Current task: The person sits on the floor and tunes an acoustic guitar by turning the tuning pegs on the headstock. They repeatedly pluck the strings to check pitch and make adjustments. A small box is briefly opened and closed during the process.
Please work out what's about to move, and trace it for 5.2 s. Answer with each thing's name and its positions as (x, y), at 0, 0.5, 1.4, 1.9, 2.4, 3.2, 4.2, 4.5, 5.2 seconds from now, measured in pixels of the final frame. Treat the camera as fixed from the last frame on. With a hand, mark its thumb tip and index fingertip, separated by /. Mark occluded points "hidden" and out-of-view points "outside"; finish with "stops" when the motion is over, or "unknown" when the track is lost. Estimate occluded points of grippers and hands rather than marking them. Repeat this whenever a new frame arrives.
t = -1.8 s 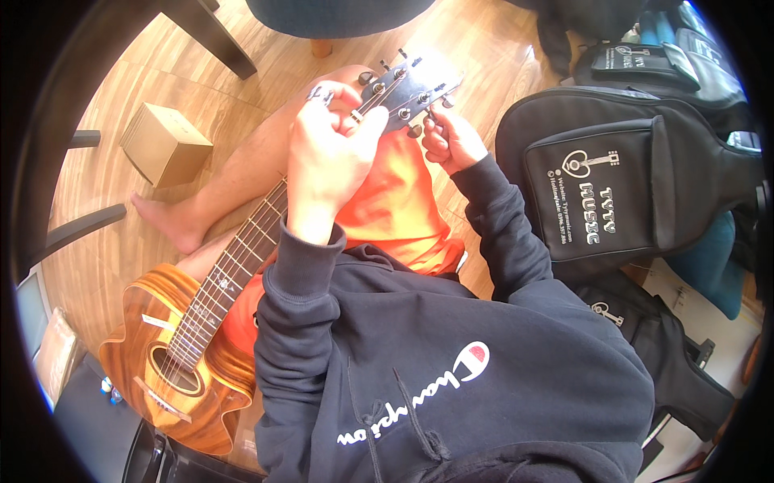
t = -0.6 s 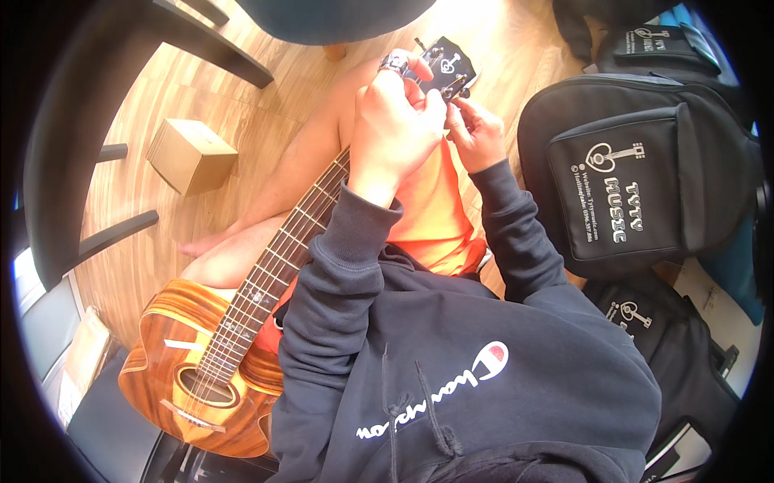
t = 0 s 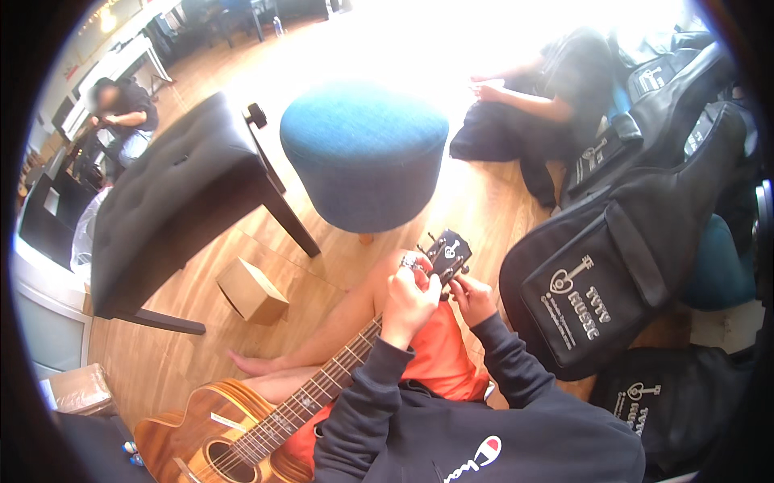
wooden acoustic guitar: (302, 405) (308, 410) (305, 418) (296, 411) (294, 411) (296, 417) (296, 428) (296, 429) (306, 421)
left hand: (435, 279)/(428, 273) (439, 278)/(433, 270) (439, 278)/(433, 270) (435, 280)/(428, 272) (431, 278)/(424, 270) (439, 282)/(433, 272) (447, 291)/(440, 281) (446, 291)/(439, 281) (437, 290)/(424, 281)
right hand: (453, 284)/(453, 284) (460, 274)/(456, 287) (459, 282)/(455, 286) (452, 285)/(450, 285) (450, 288)/(450, 289) (463, 284)/(461, 298) (464, 300)/(463, 300) (469, 296)/(462, 305) (464, 301)/(459, 311)

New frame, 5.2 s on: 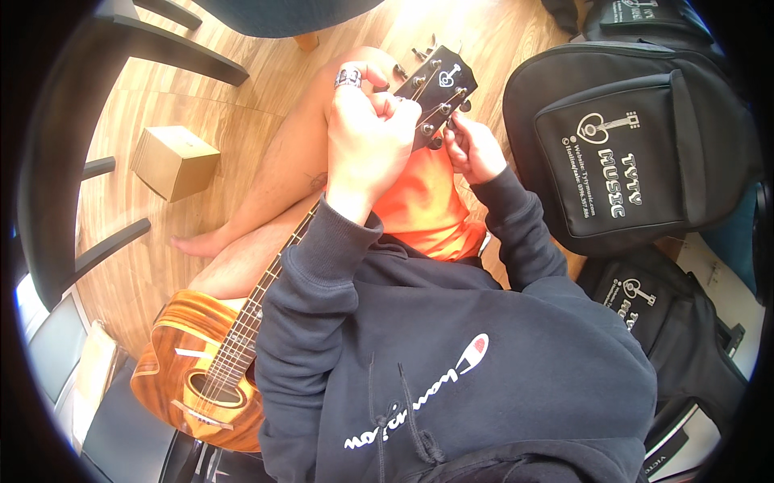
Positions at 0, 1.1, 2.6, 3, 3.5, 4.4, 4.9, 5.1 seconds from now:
left hand: (408, 103)/(384, 88) (413, 103)/(391, 85) (412, 111)/(394, 94) (409, 106)/(391, 94) (407, 104)/(391, 96) (410, 102)/(390, 122) (405, 98)/(382, 118) (409, 96)/(377, 125)
right hand: (452, 119)/(443, 133) (456, 118)/(449, 122) (453, 118)/(444, 131) (453, 118)/(452, 126) (450, 121)/(448, 118) (455, 112)/(444, 132) (446, 122)/(446, 118) (453, 115)/(442, 130)

